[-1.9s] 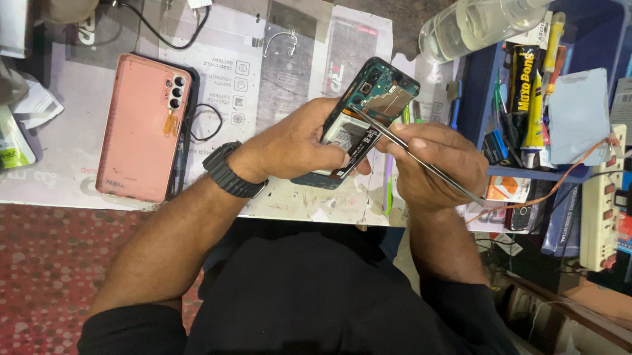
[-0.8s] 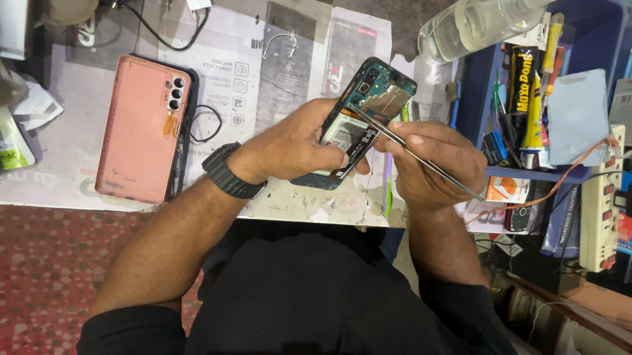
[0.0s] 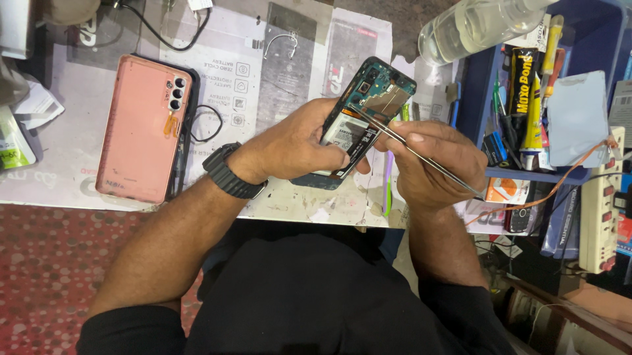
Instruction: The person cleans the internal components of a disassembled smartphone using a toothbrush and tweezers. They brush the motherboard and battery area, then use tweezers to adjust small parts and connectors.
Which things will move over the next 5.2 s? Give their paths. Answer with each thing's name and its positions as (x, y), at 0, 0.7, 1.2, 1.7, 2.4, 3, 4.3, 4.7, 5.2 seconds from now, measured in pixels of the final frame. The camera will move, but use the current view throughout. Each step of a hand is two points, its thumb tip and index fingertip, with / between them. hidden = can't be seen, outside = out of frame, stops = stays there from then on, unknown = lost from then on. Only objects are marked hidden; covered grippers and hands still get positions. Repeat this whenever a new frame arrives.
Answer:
opened smartphone with exposed board: (360, 121) (359, 121) (350, 109) (355, 90) (359, 92) (355, 88) (356, 136) (355, 132) (351, 126)
metal tweezers: (416, 153) (421, 152) (465, 137) (476, 116) (473, 105) (476, 102) (413, 175) (411, 181) (396, 191)
left hand: (345, 158)/(385, 121) (345, 157)/(385, 117) (344, 141)/(361, 65) (351, 136)/(335, 44) (358, 131)/(326, 38) (363, 125)/(325, 38) (342, 169)/(373, 118) (342, 162)/(379, 117) (348, 158)/(383, 123)
right hand: (387, 141)/(413, 139) (393, 138)/(415, 134) (450, 132)/(479, 125) (462, 114)/(490, 108) (457, 101)/(483, 93) (461, 106)/(485, 88) (382, 166)/(414, 160) (376, 164)/(412, 163) (361, 162)/(396, 172)

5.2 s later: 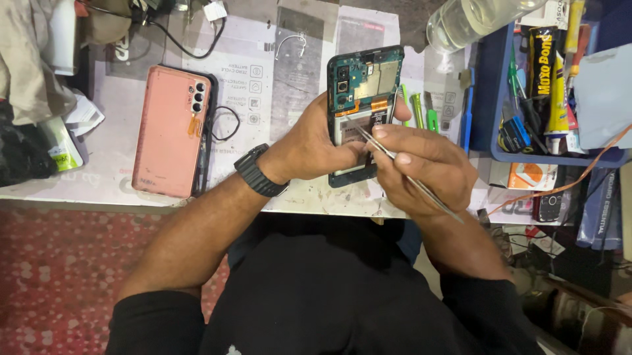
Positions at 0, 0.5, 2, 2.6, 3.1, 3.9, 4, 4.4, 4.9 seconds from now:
opened smartphone with exposed board: (361, 114) (363, 115) (365, 117) (364, 118) (365, 118) (358, 109) (356, 103) (355, 79) (360, 78)
metal tweezers: (408, 174) (408, 166) (411, 158) (412, 157) (414, 157) (423, 151) (433, 146) (471, 93) (417, 115)
left hand: (361, 147)/(393, 109) (362, 146)/(396, 100) (359, 144)/(393, 102) (361, 144)/(395, 102) (359, 145)/(396, 101) (363, 143)/(363, 49) (365, 139)/(356, 39) (368, 116)/(331, 23) (393, 113)/(334, 26)
right hand: (373, 148)/(405, 153) (375, 145)/(409, 148) (375, 140)/(408, 142) (377, 137)/(411, 140) (380, 138)/(412, 138) (392, 137)/(424, 135) (406, 130)/(440, 127) (465, 106)/(486, 82) (362, 97)/(396, 89)

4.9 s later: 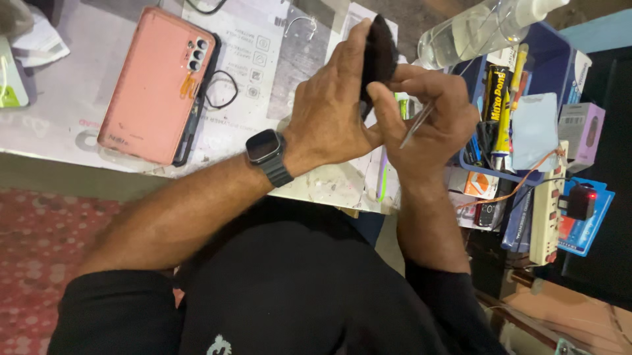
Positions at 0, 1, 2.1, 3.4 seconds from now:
opened smartphone with exposed board: (375, 71) (385, 79) (364, 92) (367, 106)
metal tweezers: (425, 112) (459, 80) (422, 152) (419, 169)
left hand: (392, 111)/(361, 17) (386, 126)/(366, 16) (354, 151)/(391, 49) (354, 162)/(400, 66)
right hand: (376, 88)/(411, 86) (410, 77)/(435, 79) (396, 146)/(413, 139) (388, 153)/(421, 152)

